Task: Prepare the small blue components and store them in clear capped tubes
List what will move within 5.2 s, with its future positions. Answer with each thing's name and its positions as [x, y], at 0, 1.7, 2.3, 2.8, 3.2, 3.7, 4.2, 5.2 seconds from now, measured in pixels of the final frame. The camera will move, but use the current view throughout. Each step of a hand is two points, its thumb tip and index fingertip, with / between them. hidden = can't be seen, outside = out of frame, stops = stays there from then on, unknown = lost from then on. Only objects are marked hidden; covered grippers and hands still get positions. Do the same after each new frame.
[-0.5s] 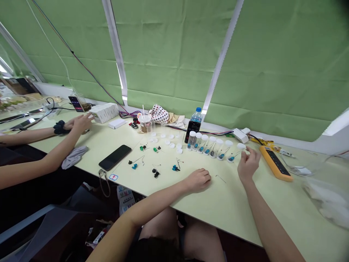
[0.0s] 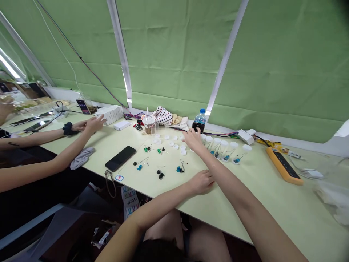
blue component with wire: [237, 160] [237, 160] [237, 160] [237, 160] [237, 160] [241, 163] [232, 172] [204, 198]
clear plastic tube: [241, 155] [241, 155] [241, 155] [241, 155] [241, 155] [246, 158] [224, 194] [204, 188]
white tube cap: [247, 148] [247, 148] [247, 148] [247, 148] [247, 148] [253, 152] [241, 165] [204, 205]
clear plastic tube: [183, 141] [212, 168] [210, 164] stops
right hand: [182, 138]/[184, 132] [212, 167]/[213, 159] [214, 165]/[212, 156] [219, 164]/[218, 156] [264, 159]/[263, 156] [244, 156]/[253, 152] [235, 180]/[233, 187] [235, 181]/[233, 183]

